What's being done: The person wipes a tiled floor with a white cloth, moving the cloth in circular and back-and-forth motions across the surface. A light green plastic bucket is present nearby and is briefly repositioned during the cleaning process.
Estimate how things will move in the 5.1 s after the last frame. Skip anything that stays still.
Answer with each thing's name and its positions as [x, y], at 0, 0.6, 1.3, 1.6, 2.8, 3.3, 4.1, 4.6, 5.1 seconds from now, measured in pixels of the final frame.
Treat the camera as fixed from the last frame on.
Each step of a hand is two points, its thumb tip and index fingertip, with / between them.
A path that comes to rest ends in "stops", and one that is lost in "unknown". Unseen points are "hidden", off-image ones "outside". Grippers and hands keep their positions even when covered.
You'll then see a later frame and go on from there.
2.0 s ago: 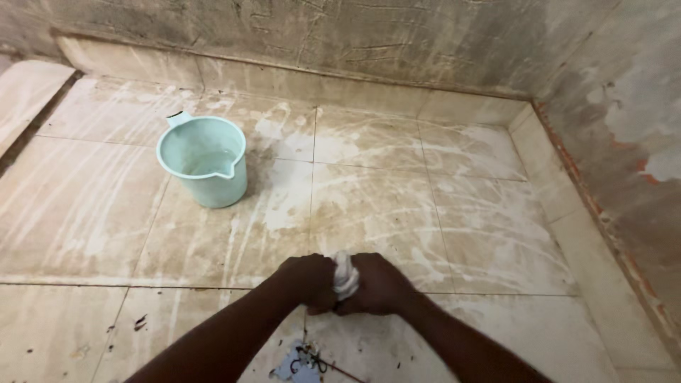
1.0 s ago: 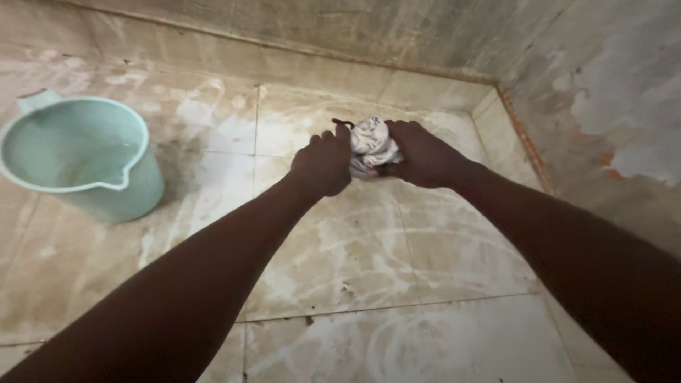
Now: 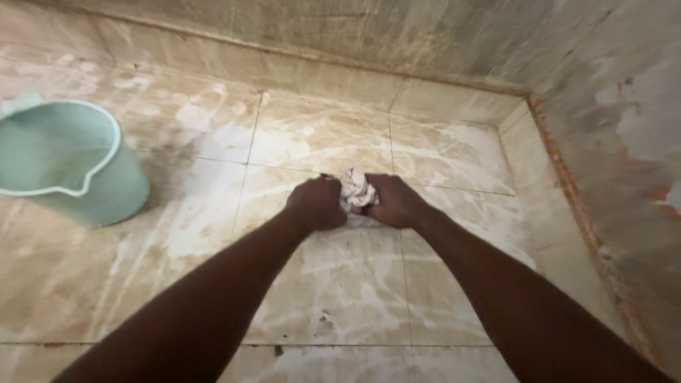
white cloth: [356, 194] [352, 259] [356, 344] [378, 311] [359, 178] [359, 199] [359, 263] [358, 305] [364, 378]
left hand: [338, 216]/[334, 199] [328, 291]/[323, 270] [322, 379]/[318, 345] [333, 326]/[337, 293] [340, 197]/[335, 185] [341, 218]/[336, 204] [336, 284]/[332, 262] [332, 332]/[328, 306] outside/[326, 370]
right hand: [353, 211]/[352, 189] [348, 285]/[348, 255] outside/[355, 345] [386, 331]/[383, 286] [365, 205]/[369, 169] [366, 225]/[372, 195] [364, 298]/[375, 258] [365, 345]/[376, 299] outside/[381, 366]

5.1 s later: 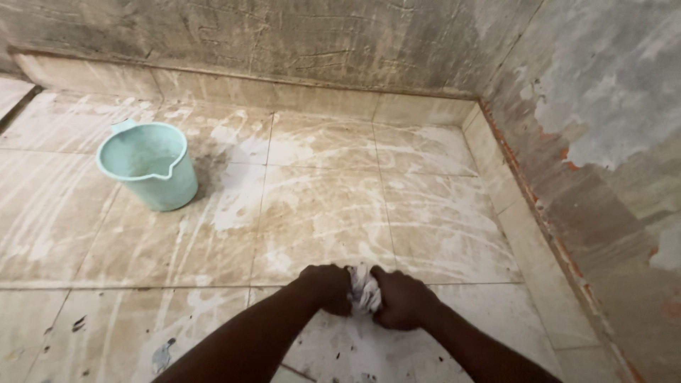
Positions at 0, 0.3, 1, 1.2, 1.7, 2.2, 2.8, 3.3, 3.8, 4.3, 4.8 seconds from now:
white cloth: [364, 290] [393, 255] [437, 163] [436, 175] [435, 190] [432, 213] [430, 262] [426, 304] [451, 220] [459, 183] [455, 194]
left hand: [344, 312]/[337, 294] [380, 280]/[371, 259] [414, 180]/[408, 162] [420, 189]/[416, 179] [417, 203]/[414, 197] [412, 231]/[410, 223] [407, 284]/[406, 272] [398, 330]/[392, 313] [422, 228]/[418, 220] [430, 195]/[429, 188] [435, 213]/[431, 205]
right hand: [376, 319]/[375, 281] [404, 282]/[404, 243] [444, 182]/[447, 155] [440, 192]/[443, 165] [438, 208]/[439, 188] [437, 233]/[437, 212] [440, 286]/[442, 257] [438, 331]/[435, 296] [457, 247]/[458, 204] [474, 195]/[473, 176] [459, 208]/[471, 197]

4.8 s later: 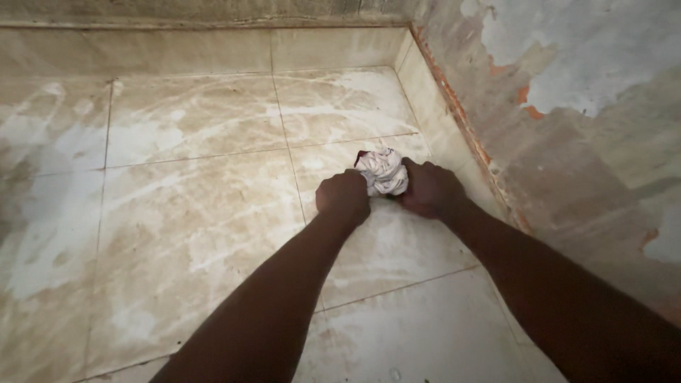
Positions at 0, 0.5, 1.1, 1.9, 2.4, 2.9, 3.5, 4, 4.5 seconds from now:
white cloth: [382, 172] [384, 214] [382, 299] [385, 322] [411, 158] [413, 145] [427, 181] [456, 246] [465, 359]
left hand: [360, 203]/[354, 190] [357, 250]/[353, 237] [347, 334]/[344, 319] [354, 362]/[334, 339] [397, 188]/[387, 185] [401, 177]/[396, 166] [406, 215]/[409, 205] [433, 278]/[435, 265] outside/[427, 375]
right hand: [388, 193]/[403, 173] [387, 243]/[396, 219] [386, 343]/[394, 309] [413, 364]/[408, 294] [437, 181]/[437, 137] [438, 153]/[440, 148] [451, 193]/[451, 190] [487, 281]/[485, 277] outside

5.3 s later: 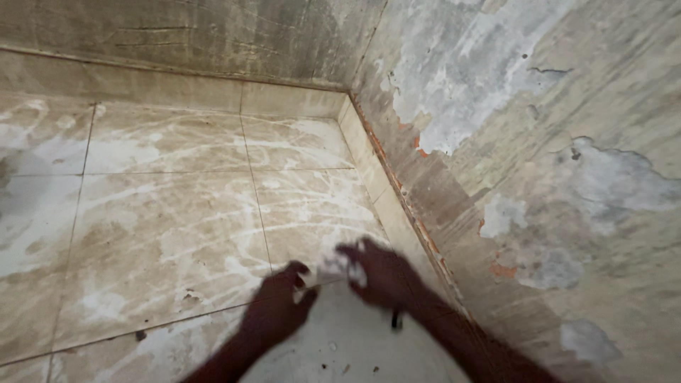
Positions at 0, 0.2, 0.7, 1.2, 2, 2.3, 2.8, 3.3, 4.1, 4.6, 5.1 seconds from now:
white cloth: [340, 268] [340, 205] [386, 189] [395, 200] [411, 255] [418, 266] [412, 250] [384, 224] [364, 209] [378, 249] [392, 293]
left hand: [315, 292]/[304, 273] [274, 276]/[260, 235] [267, 268]/[243, 228] [264, 269]/[245, 231] [262, 277]/[244, 237] [263, 276]/[244, 235] [267, 269]/[248, 230] [265, 270]/[246, 230] [264, 265]/[241, 229] [264, 268]/[244, 229] [264, 271]/[243, 233]
right hand: [353, 285]/[341, 250] [358, 212]/[341, 185] [347, 182]/[346, 175] [359, 196]/[361, 196] [378, 247]/[381, 249] [381, 260]/[388, 262] [397, 279]/[398, 268] [382, 224]/[391, 199] [357, 198]/[358, 189] [367, 229]/[372, 222] [382, 270]/[391, 258]

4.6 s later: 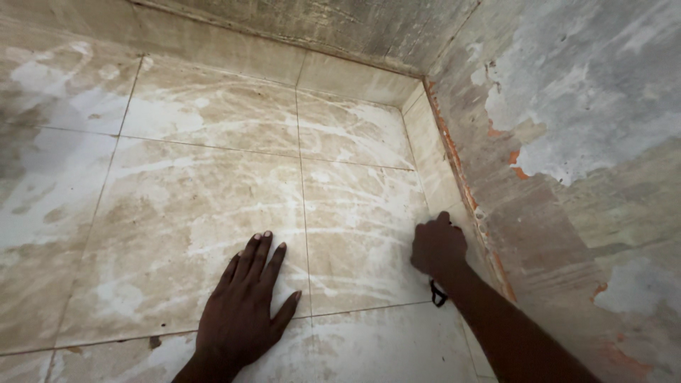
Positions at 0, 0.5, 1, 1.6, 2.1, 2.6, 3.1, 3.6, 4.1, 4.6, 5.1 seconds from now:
white cloth: [429, 279] [440, 339] [436, 356] [423, 193] [401, 194] [379, 219] [332, 277] [331, 327] [386, 215] [380, 173] [369, 200]
left hand: [297, 292]/[280, 238] [296, 296]/[278, 243] [294, 298]/[280, 243] [296, 295]/[279, 242] [297, 294]/[278, 243] [303, 298]/[286, 243] [316, 317]/[323, 241] [288, 326]/[297, 293] [354, 220]/[354, 203] [361, 179]/[361, 181] [342, 213]/[345, 206]
right hand: [420, 252]/[426, 243] [432, 308]/[444, 294] [442, 369]/[446, 342] [424, 203]/[438, 168] [397, 210]/[410, 182] [376, 236]/[385, 205] [326, 301]/[330, 256] [337, 377]/[348, 292] [396, 237]/[398, 194] [390, 199]/[397, 169] [371, 221]/[381, 198]

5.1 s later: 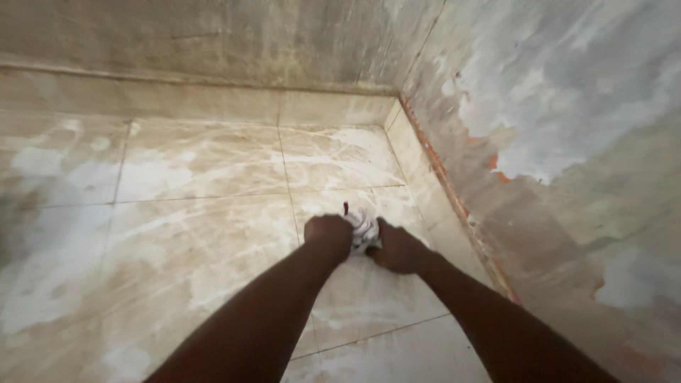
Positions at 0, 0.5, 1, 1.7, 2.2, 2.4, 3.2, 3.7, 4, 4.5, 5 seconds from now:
white cloth: [362, 231] [349, 311] outside [98, 366] [22, 317] [69, 308] [129, 377] outside outside outside outside
left hand: [337, 249]/[339, 241] [316, 339]/[319, 322] outside outside/[26, 373] outside [39, 364]/[12, 347] outside outside outside outside outside
right hand: [367, 253]/[374, 227] [354, 344]/[360, 308] outside outside/[166, 345] [45, 382]/[82, 292] [87, 354]/[95, 293] outside/[144, 350] outside outside outside outside

